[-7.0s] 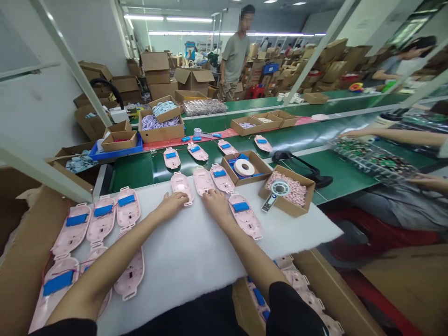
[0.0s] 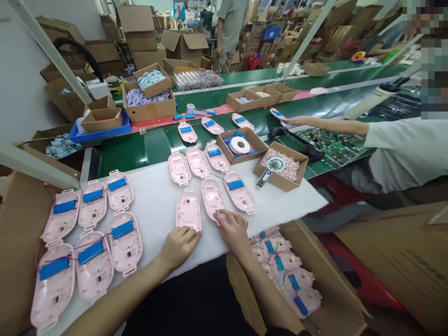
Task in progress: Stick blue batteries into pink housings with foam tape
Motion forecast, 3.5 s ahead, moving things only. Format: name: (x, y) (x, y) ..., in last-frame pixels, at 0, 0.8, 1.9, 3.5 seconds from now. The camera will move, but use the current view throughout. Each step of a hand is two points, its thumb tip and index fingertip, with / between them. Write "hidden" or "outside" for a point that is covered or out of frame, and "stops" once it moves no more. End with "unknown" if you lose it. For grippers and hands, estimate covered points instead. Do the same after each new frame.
empty pink housing: (188, 212) (200, 208) stops
pink housing with blue battery: (120, 191) (120, 191) (120, 191) (164, 141)
left hand: (197, 234)/(201, 233) (201, 196)/(195, 184) (177, 207)/(178, 194) (32, 307)/(31, 295)
right hand: (221, 222)/(214, 215) (219, 224)/(218, 212) (223, 206)/(220, 200) (174, 148)/(170, 151)

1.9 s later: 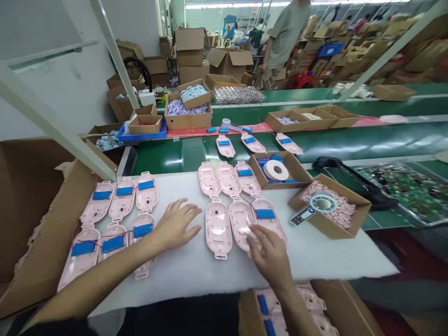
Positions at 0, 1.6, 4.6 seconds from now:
pink housing with blue battery: (146, 191) (197, 150) (215, 148)
left hand: (199, 223)/(202, 209) (63, 279)/(65, 268) outside
right hand: (250, 236)/(247, 228) (204, 159)/(199, 160) (155, 242)/(146, 239)

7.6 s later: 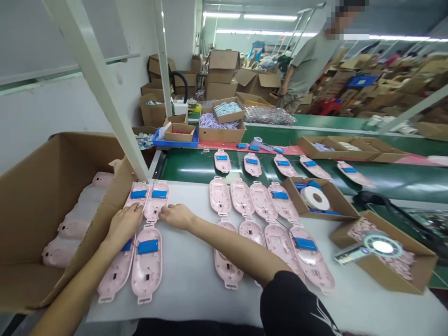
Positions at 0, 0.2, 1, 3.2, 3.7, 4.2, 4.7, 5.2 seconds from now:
empty pink housing: hidden hidden hidden hidden hidden (73, 257) (183, 197) (183, 198)
empty pink housing: hidden hidden hidden hidden hidden (150, 277) (193, 253) (192, 258)
pink housing with blue battery: (157, 201) (173, 197) (203, 159) (225, 164) stops
pink housing with blue battery: (137, 198) (153, 195) (174, 155) (194, 162) stops
left hand: (142, 211)/(144, 209) (154, 202)/(154, 201) (179, 168)/(178, 165) unknown
right hand: (167, 216)/(164, 214) (179, 210)/(179, 201) (203, 170)/(204, 167) unknown

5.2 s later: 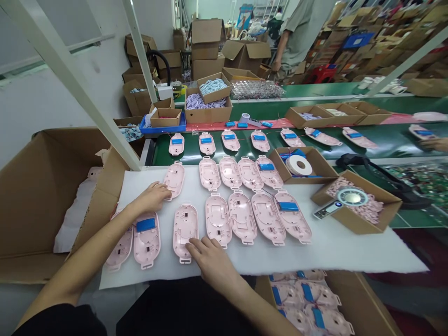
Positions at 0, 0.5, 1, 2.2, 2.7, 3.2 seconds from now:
empty pink housing: (173, 180) (158, 180) (162, 181) (182, 174) stops
empty pink housing: (186, 231) (179, 235) (178, 225) (182, 228) (180, 225) (181, 229)
left hand: (163, 197)/(171, 198) (168, 176)/(167, 173) (169, 180)/(170, 173) (190, 176)/(189, 169) (136, 226)/(137, 229) (122, 235)/(135, 221)
right hand: (203, 256)/(185, 245) (180, 245)/(170, 237) (182, 238)/(182, 229) (178, 260)/(174, 241) (161, 256)/(155, 249) (151, 231)/(150, 224)

